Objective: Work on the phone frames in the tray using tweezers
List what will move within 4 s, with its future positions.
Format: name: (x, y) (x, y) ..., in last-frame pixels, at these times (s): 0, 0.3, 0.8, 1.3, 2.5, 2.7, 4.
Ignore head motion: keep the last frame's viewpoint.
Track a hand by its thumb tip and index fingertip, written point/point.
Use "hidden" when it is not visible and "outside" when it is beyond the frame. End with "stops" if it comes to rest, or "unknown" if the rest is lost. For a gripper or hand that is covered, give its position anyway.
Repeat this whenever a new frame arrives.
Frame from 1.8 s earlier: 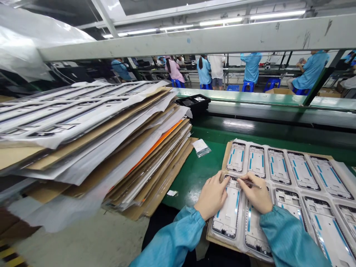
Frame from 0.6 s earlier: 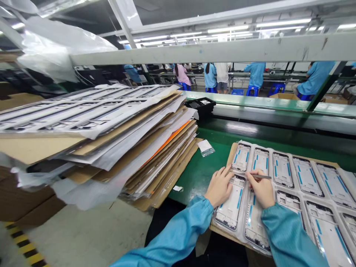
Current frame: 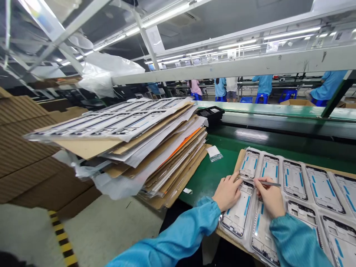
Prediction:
metal tweezers: (267, 183) (269, 183) hidden hidden (232, 162) (231, 161) (232, 165)
left hand: (239, 190)/(243, 183) (226, 166)/(225, 158) (221, 161)/(213, 145) (217, 152)/(214, 147) (216, 155)/(217, 154) stops

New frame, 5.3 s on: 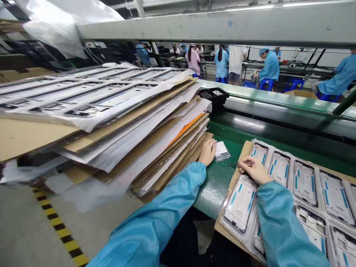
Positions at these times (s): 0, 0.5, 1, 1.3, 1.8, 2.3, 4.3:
metal tweezers: (245, 164) (242, 162) (250, 153) (259, 156) (259, 157) (255, 158) (298, 189)
left hand: (215, 147)/(217, 143) (226, 167)/(226, 163) (226, 163)/(225, 162) (223, 161)/(223, 162) (224, 164)/(226, 161) (224, 164)/(227, 159) unknown
right hand: (238, 163)/(240, 165) (241, 160)/(242, 162) (253, 154)/(251, 155) (262, 152)/(260, 155) (260, 151)/(259, 155) (258, 152)/(258, 155) (291, 184)/(284, 184)

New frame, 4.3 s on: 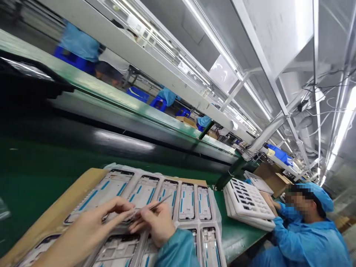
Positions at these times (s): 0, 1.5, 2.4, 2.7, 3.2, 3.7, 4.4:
metal tweezers: (156, 205) (155, 204) (156, 202) (164, 200) (159, 211) (157, 214) (156, 215)
right hand: (146, 204)/(143, 207) (137, 211)/(140, 210) (137, 208)/(140, 208) (144, 205)/(148, 207) (136, 220)/(146, 224) (134, 223)/(144, 226) (134, 226)/(144, 225)

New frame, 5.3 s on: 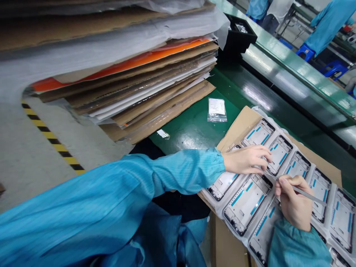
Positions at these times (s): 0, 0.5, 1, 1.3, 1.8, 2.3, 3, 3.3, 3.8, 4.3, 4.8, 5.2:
metal tweezers: (300, 191) (298, 190) (302, 195) (292, 196) (291, 197) (299, 198) (308, 197) (305, 183) (297, 181) (290, 183) (290, 184) (293, 186)
left hand: (265, 175)/(263, 172) (265, 173)/(263, 172) (258, 181)/(259, 168) (256, 181)/(256, 168) (256, 181)/(260, 173) (256, 179)/(260, 176) (255, 179)/(260, 176) (255, 176)/(260, 173) (255, 172)/(263, 166) (255, 170)/(263, 163) (258, 174)/(256, 170) (258, 169)/(256, 167)
right hand: (280, 181)/(287, 187) (278, 181)/(285, 186) (276, 183)/(286, 188) (271, 187)/(277, 190) (270, 186)/(275, 189) (274, 185)/(280, 189) (286, 182)/(292, 187) (290, 171)/(292, 175) (279, 172)/(281, 176) (271, 175)/(274, 178) (271, 176)/(276, 180) (274, 177)/(280, 180)

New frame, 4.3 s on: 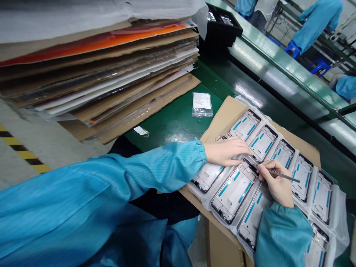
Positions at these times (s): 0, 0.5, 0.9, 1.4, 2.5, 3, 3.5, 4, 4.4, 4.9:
metal tweezers: (278, 174) (277, 175) (281, 177) (276, 176) (276, 176) (285, 182) (274, 181) (272, 180) (272, 181) (277, 181)
left hand: (243, 164)/(251, 157) (245, 168)/(244, 164) (245, 162)/(244, 161) (246, 162)/(243, 159) (247, 161)/(245, 157) (242, 171)/(251, 156) (243, 170)/(246, 163) (244, 166)/(249, 165) stops
right hand: (259, 168)/(263, 171) (259, 169)/(264, 173) (262, 170)/(268, 172) (256, 170)/(263, 172) (259, 168)/(265, 172) (262, 171)/(270, 176) (256, 171)/(263, 177) (255, 172)/(261, 176) (255, 172)/(261, 176) (259, 172)/(264, 175)

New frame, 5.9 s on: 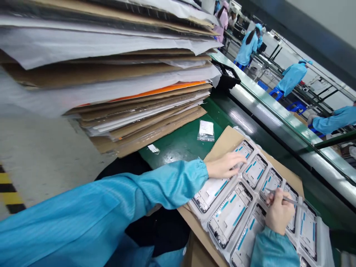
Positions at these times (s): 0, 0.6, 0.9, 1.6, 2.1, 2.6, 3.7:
metal tweezers: (286, 199) (246, 195) (247, 191) (251, 192) (250, 193) (250, 193) hidden
left hand: (239, 170)/(247, 165) (191, 137)/(194, 135) (194, 141)/(198, 139) (198, 147)/(204, 144) (198, 148)/(206, 137) (198, 143)/(196, 141) (259, 177)/(254, 175)
right hand: (279, 190)/(276, 197) (244, 194)/(240, 188) (243, 191)/(240, 189) (246, 191)/(244, 189) stops

